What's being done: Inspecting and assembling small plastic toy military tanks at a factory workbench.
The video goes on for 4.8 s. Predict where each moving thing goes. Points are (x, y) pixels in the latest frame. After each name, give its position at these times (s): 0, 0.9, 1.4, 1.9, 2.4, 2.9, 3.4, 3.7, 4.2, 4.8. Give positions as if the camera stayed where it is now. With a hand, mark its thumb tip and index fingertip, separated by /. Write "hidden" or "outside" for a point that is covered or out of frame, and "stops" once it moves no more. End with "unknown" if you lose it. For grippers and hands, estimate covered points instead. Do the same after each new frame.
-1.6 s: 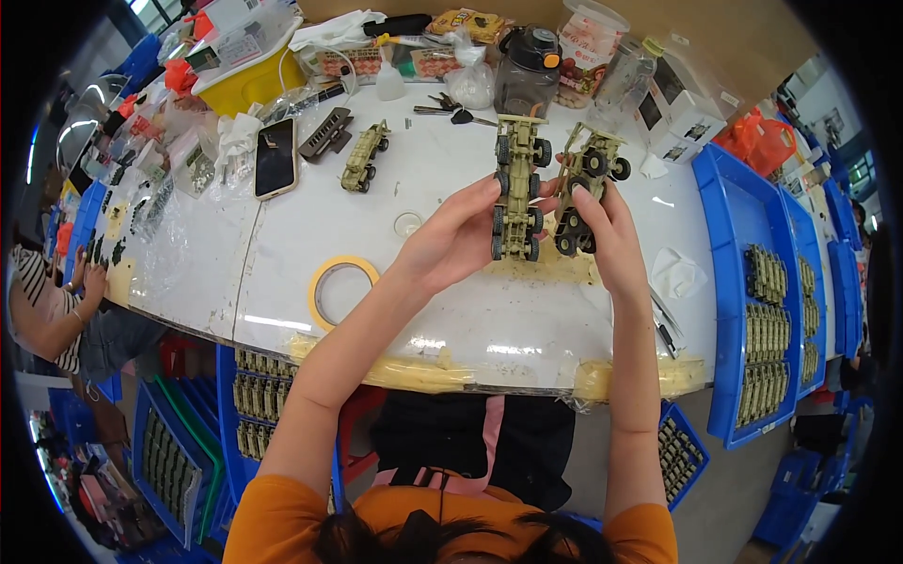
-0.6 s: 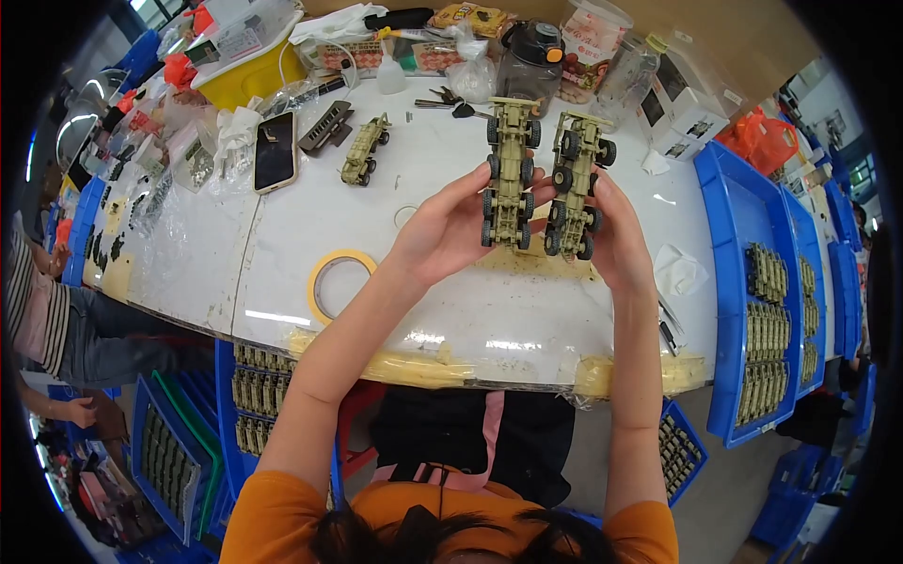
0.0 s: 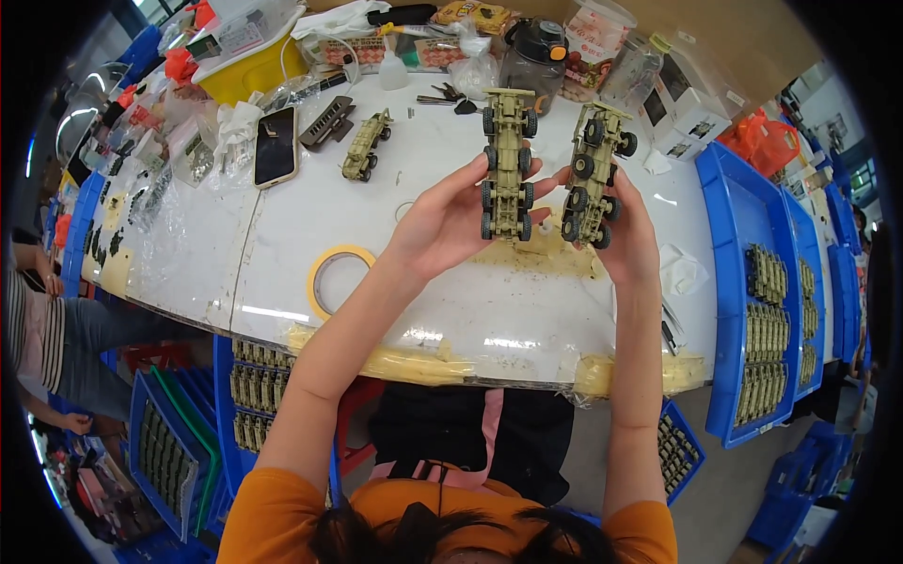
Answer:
olive toy military truck: (508, 165) (510, 165) (510, 168) (507, 166) (504, 165) (508, 173) (531, 190) (535, 197) (554, 205) (572, 237)
olive toy military truck: (594, 175) (594, 171) (586, 175) (598, 171) (654, 168) (659, 196) (642, 203) (631, 200) stops
left hand: (477, 157)/(521, 147) (477, 154)/(524, 145) (479, 157)/(526, 151) (475, 152)/(524, 147) (471, 154)/(526, 144) (476, 169)/(519, 151) (521, 220)/(518, 143) (518, 217)/(528, 149) (533, 222)/(525, 150) (521, 219)/(575, 243)
right hand: (616, 171)/(577, 155) (625, 165)/(581, 152) (611, 164)/(568, 158) (621, 164)/(581, 156) (664, 163)/(683, 149) (658, 188)/(687, 177) (648, 191)/(674, 177) (611, 209)/(628, 143) (575, 224)/(569, 164) (613, 206)/(543, 160)

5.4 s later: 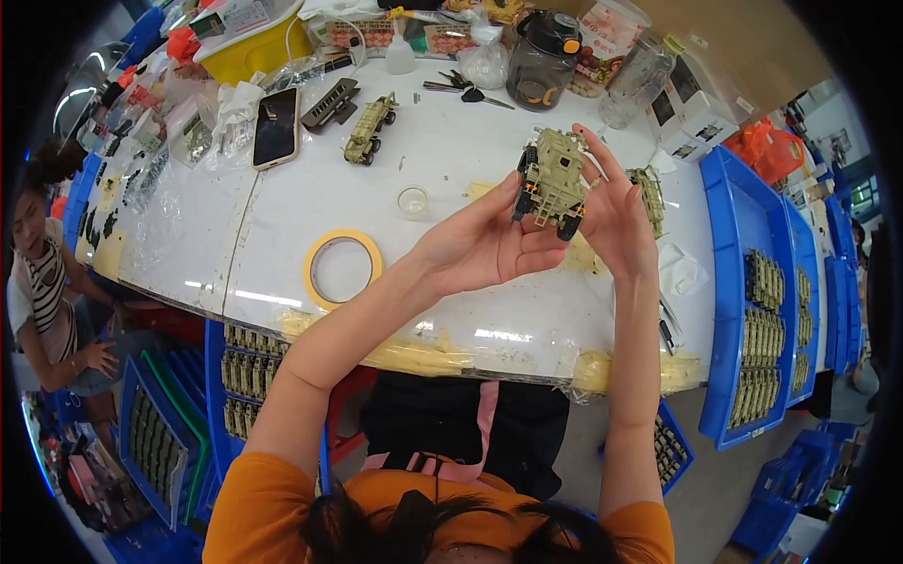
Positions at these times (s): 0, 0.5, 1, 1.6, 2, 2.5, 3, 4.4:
olive toy military truck: (553, 180) (543, 155) (385, 171) (202, 399) (226, 445) (241, 440) (245, 442) hidden
left hand: (494, 172)/(557, 182) (518, 177)/(559, 158) (413, 187)/(421, 160) (219, 411)/(209, 407) (231, 457)/(223, 448) (241, 456)/(238, 447) (244, 458)/(240, 444) (310, 442)/(323, 383)
right hand: (629, 179)/(574, 132) (638, 170)/(588, 128) (635, 165)/(598, 125) (651, 137)/(615, 106) (687, 176)/(651, 147) (735, 203)/(705, 178) (695, 224)/(668, 201) (758, 273)/(771, 290)

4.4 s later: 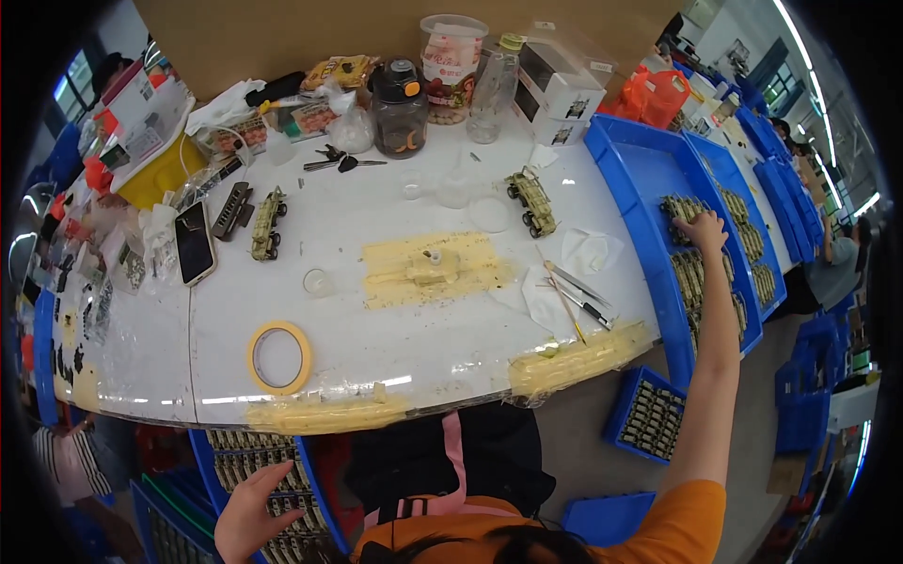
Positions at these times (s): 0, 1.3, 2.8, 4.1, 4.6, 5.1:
olive toy military truck: (532, 202) (532, 202) (544, 163) (444, 199) stops
olive toy military truck: (687, 228) (410, 226) (405, 244) (378, 221) (380, 220) (385, 223)
left hand: (300, 518)/(292, 466) (375, 208)/(423, 193) (415, 276)/(421, 229) (385, 253)/(390, 183) (387, 254)/(390, 185) (391, 259)/(392, 187)
right hand: (676, 221)/(695, 231) (457, 226)/(465, 207) (550, 163)/(540, 169) (434, 234)/(431, 184) (427, 244)/(427, 186) (433, 245)/(432, 187)

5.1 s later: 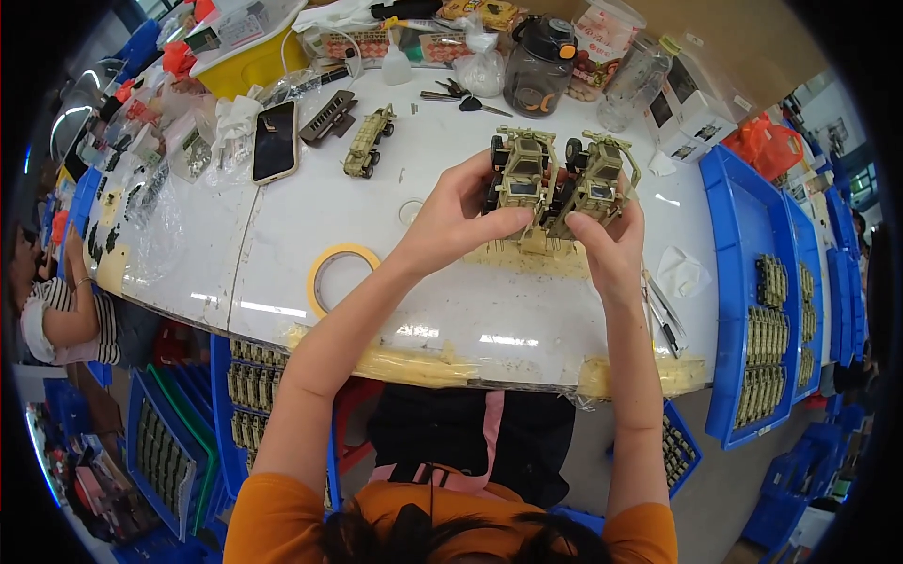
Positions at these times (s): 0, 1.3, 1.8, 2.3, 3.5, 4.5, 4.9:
olive toy military truck: (594, 185) (619, 211) (619, 213) (618, 213) (654, 202) stops
olive toy military truck: (522, 183) (534, 214) (532, 217) (532, 217) (454, 144) (379, 156) (371, 154)
left hand: (521, 223)/(536, 149) (526, 263)/(564, 173) (526, 266)/(568, 171) (527, 265)/(567, 172) (464, 173)/(490, 88) (379, 161)/(395, 114) (364, 161)/(380, 113)
right hand: (564, 223)/(578, 163) (572, 255)/(599, 191) (572, 254)/(601, 190) (574, 257)/(599, 189) (655, 194)/(655, 203) (408, 303)/(406, 281) (386, 317)/(389, 293)

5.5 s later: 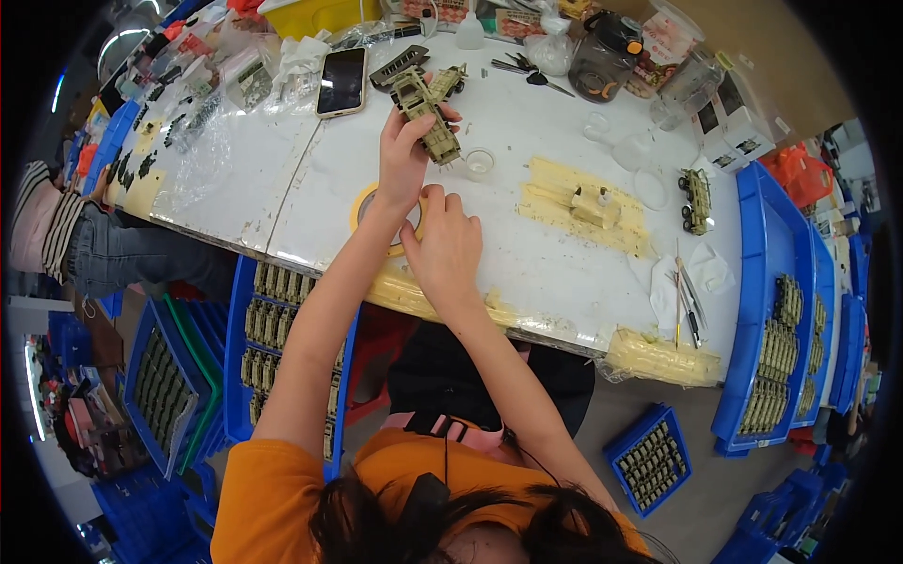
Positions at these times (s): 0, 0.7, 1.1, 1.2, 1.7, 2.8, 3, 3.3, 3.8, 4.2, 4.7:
olive toy military truck: (425, 116) (467, 156) (476, 170) (477, 171) (483, 175) (508, 189) (506, 193) (511, 195) (515, 201) (512, 210) (516, 212)
yellow masking tape roll: (389, 219) (426, 285) stops
left hand: (427, 117)/(434, 80) (481, 177)/(479, 124) (488, 197)/(485, 136) (491, 199)/(488, 137) (495, 204)/(497, 145) (516, 221)/(527, 166) (515, 221)/(526, 166) (517, 224)/(530, 168) (517, 228)/(534, 172) (514, 235)/(535, 178) (514, 237)/(539, 178)
right hand: (422, 229)/(431, 202) (447, 327)/(461, 305) (447, 327)/(467, 308) (448, 326)/(467, 308) (455, 326)/(468, 312) (470, 319)/(482, 300) (469, 327)/(482, 308) (468, 321)/(474, 307) (464, 324)/(466, 314) (464, 322)/(466, 315) (481, 301)/(482, 299)

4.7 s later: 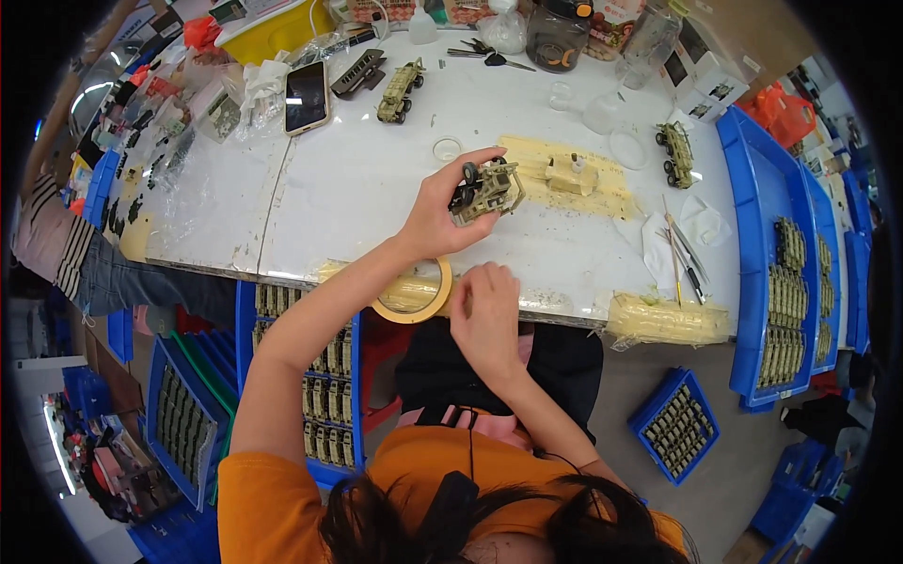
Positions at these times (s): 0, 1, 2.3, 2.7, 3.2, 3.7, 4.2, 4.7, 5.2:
olive toy military truck: (485, 190) (542, 200) (538, 221) (546, 263) (554, 271) (556, 235) (347, 88) (357, 52) (377, 104)
left hand: (488, 216)/(502, 153) (537, 241)/(561, 193) (532, 260)/(575, 188) (533, 295)/(589, 220) (544, 301)/(593, 240) (573, 277)/(571, 215) (337, 74)/(353, 78) (351, 39)/(362, 44) (378, 82)/(383, 90)
right hand: (467, 286)/(467, 283) (598, 191)/(600, 169) (591, 224)/(594, 218) (602, 276)/(599, 226) (612, 293)/(599, 227) (560, 319)/(588, 261) (679, 299)/(688, 271) (702, 284)/(703, 270) (684, 279)/(682, 268)

